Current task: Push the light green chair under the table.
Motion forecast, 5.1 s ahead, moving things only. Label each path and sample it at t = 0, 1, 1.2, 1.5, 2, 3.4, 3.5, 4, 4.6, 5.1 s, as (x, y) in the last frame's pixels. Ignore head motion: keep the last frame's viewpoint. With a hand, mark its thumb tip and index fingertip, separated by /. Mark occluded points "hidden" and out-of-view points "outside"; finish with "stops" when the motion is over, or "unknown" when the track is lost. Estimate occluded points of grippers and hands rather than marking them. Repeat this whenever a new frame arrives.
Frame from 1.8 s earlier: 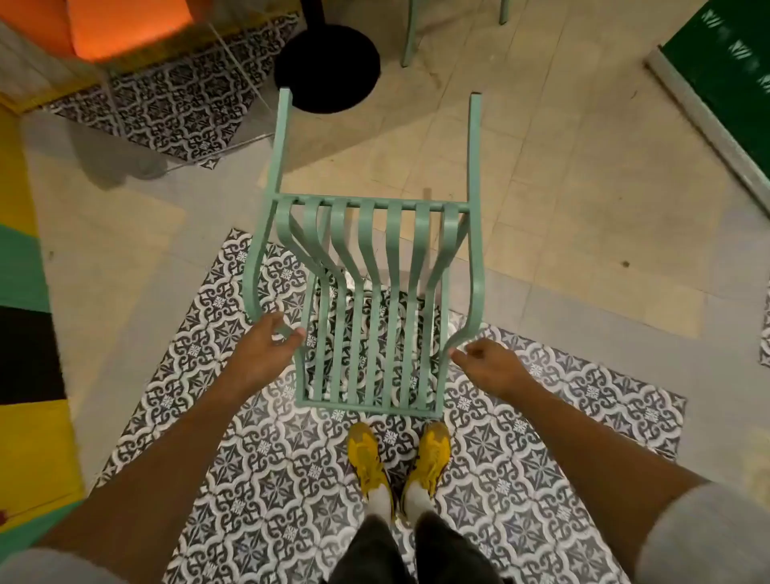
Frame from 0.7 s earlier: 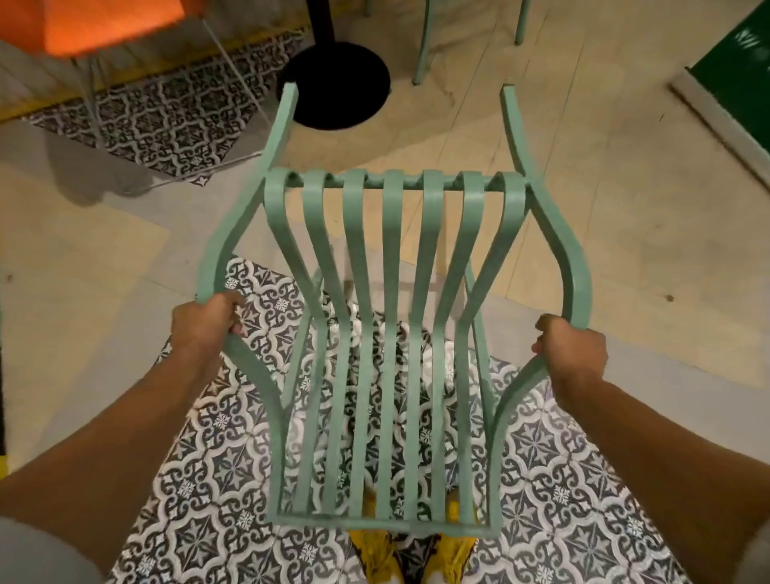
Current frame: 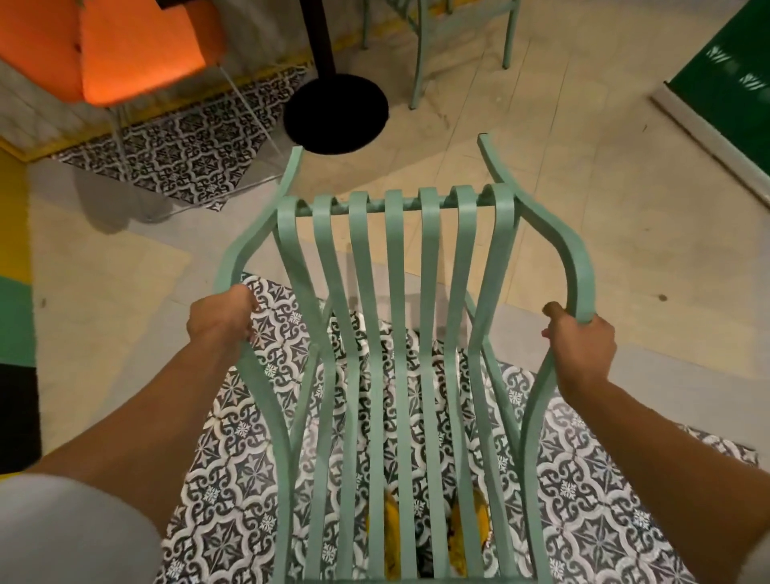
light green slatted armchair: (399, 355) (398, 365) (402, 389) (408, 423) (409, 422) (420, 435) (420, 432) (424, 410) (431, 415) (427, 403)
left hand: (251, 301)/(249, 310) (280, 359)/(272, 371) (272, 371)/(262, 387) (258, 389)/(250, 406) (256, 387)/(247, 399) (282, 422)/(264, 450) (282, 411)/(264, 438) (286, 375)/(262, 387) (450, 571)/(404, 506) outside/(384, 550)
right hand: (549, 311)/(548, 322) (538, 340)/(542, 348) (552, 347)/(557, 360) (562, 348)/(561, 367) (551, 461)/(556, 485) (568, 403)/(582, 433) (564, 391)/(583, 428) (561, 354)/(582, 380) (491, 497)/(517, 538) (519, 522)/(543, 549)

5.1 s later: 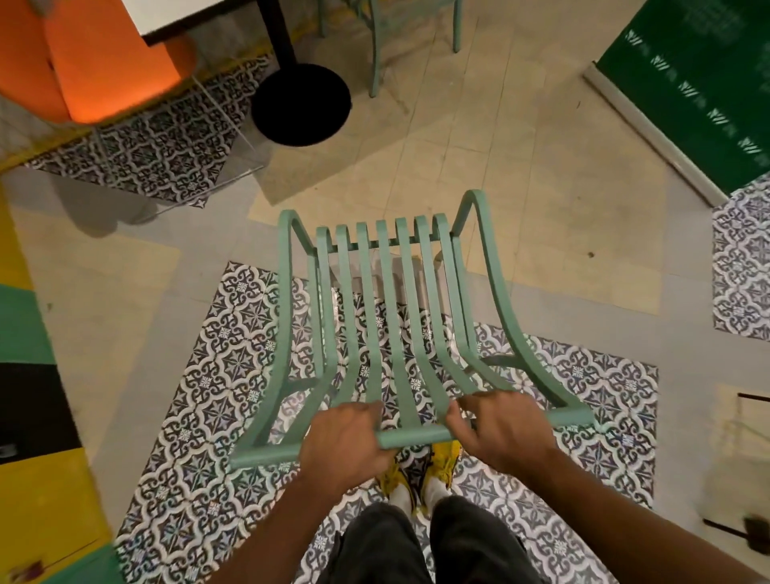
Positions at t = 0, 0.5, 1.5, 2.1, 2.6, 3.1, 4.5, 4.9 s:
light green slatted armchair: (395, 343) (397, 332) (405, 258) (388, 215) (373, 173) (359, 123) (329, 61) (326, 22)
left hand: (393, 451)/(376, 429) (401, 435)/(377, 420) (412, 326)/(402, 317) (391, 270)/(390, 264) (383, 211)/(375, 213) (362, 152)/(358, 151) (359, 28)/(337, 50) outside
right hand: (447, 398)/(467, 416) (453, 385)/(476, 402) (457, 316)/(483, 301) (450, 241)/(449, 231) (437, 182)/(427, 177) (415, 120)/(414, 124) (375, 32)/(388, 31) outside

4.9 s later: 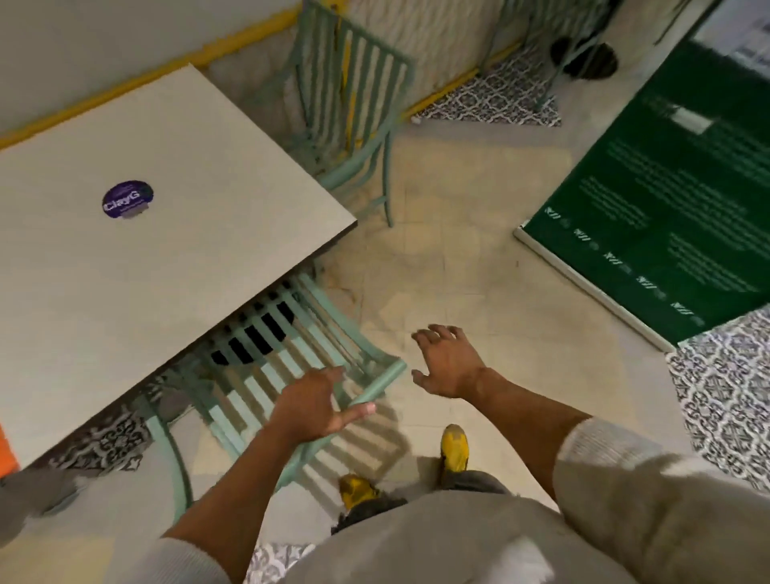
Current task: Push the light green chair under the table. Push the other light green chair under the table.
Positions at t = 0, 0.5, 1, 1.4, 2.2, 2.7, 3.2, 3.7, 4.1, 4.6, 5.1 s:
light green slatted armchair: (265, 379) (332, 314) stops
light green slatted armchair: (337, 126) (337, 126) (337, 126) (337, 126) (337, 126) (335, 112) (326, 122) (330, 123) (315, 132) (304, 139) (305, 136)
left hand: (376, 405)/(348, 368) (509, 310)/(473, 290) (522, 250)/(489, 239) (501, 184)/(472, 181) (442, 113)/(418, 131) (398, 59)/(384, 86) (384, 12)/(390, 60) (400, 55)/(392, 65) (385, 61)/(373, 68) (375, 68)/(364, 75) (377, 63)/(370, 74)
right hand: (411, 370)/(417, 332) (579, 322)/(592, 304) (576, 251)/(576, 231) (552, 160)/(549, 145) (440, 47)/(427, 41) (373, 25)/(357, 26) (349, 16)/(334, 29) (367, 10)/(349, 23) (342, 16)/(336, 25) (333, 22)/(325, 30) (333, 19)/(325, 27)

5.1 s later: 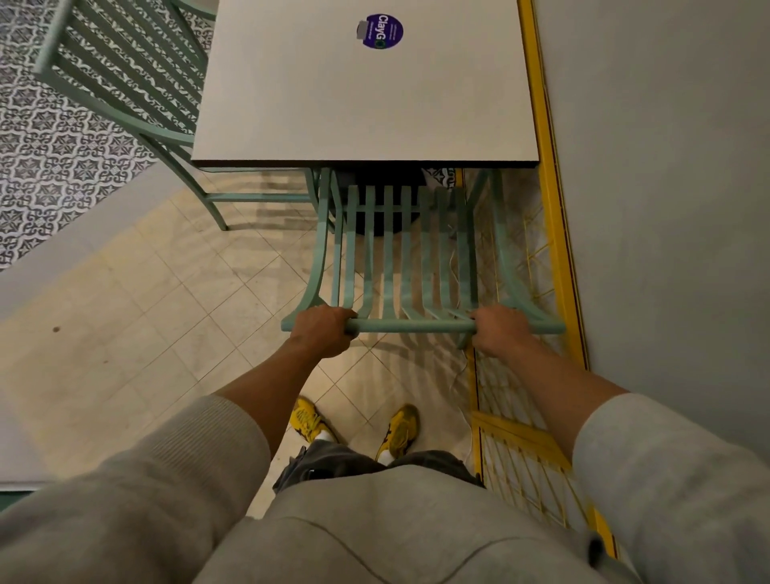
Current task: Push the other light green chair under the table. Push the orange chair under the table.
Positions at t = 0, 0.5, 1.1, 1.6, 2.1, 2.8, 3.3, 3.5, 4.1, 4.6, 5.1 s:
light green slatted armchair: (415, 263) (409, 256) (408, 227) (408, 227) hidden hidden hidden hidden hidden hidden hidden
left hand: (353, 329)/(352, 315) (355, 341)/(335, 300) (164, 364)/(135, 345) outside outside outside outside outside outside outside outside
right hand: (476, 335)/(480, 324) (421, 347)/(442, 315) (239, 338)/(259, 292) (58, 311)/(92, 271) (33, 227)/(73, 205) outside/(1, 71) outside outside outside outside outside

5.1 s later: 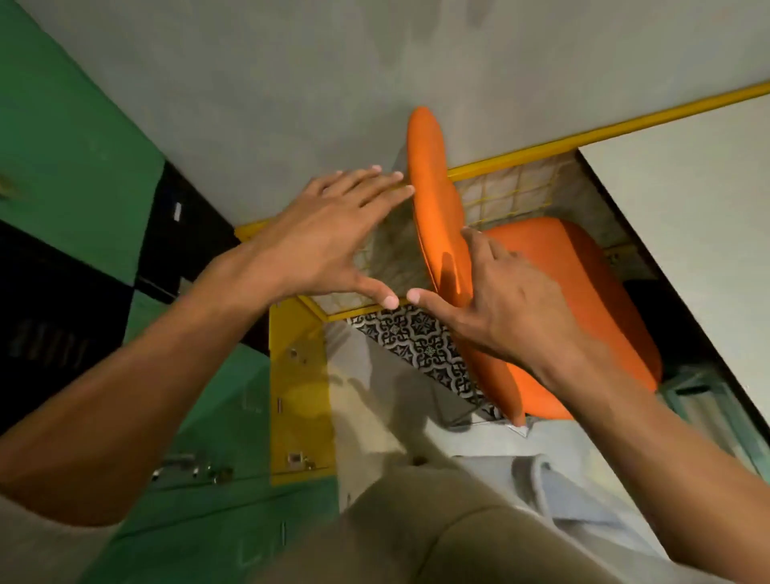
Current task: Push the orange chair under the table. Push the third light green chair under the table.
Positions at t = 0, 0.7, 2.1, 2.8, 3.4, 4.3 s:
orange padded chair: (517, 301) (509, 298) (521, 295) (523, 293) (526, 285) (571, 325)
left hand: (406, 307)/(411, 181) (383, 170)/(453, 153) (426, 185)/(454, 178) (423, 186)/(454, 177) (411, 205)/(478, 203) outside
right hand: (410, 290)/(465, 225) (411, 188)/(491, 207) (447, 260)/(489, 277) (444, 246)/(488, 270) (446, 268)/(523, 288) outside

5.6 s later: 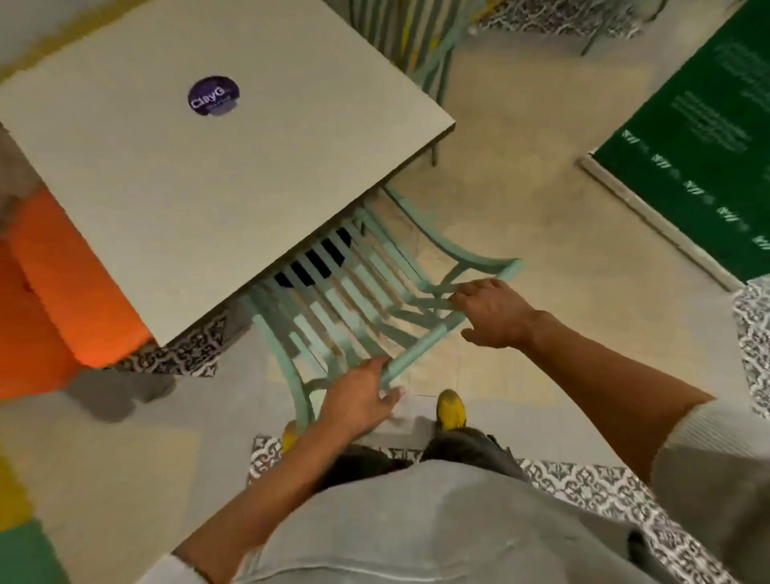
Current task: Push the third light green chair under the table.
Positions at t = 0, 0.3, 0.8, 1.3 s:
left hand: (404, 384)/(390, 356) (394, 380)/(389, 364) (409, 363)/(402, 354) (411, 362)/(400, 350)
right hand: (461, 331)/(453, 298) (471, 314)/(474, 295) (481, 295)/(479, 279) (477, 302)/(479, 279)

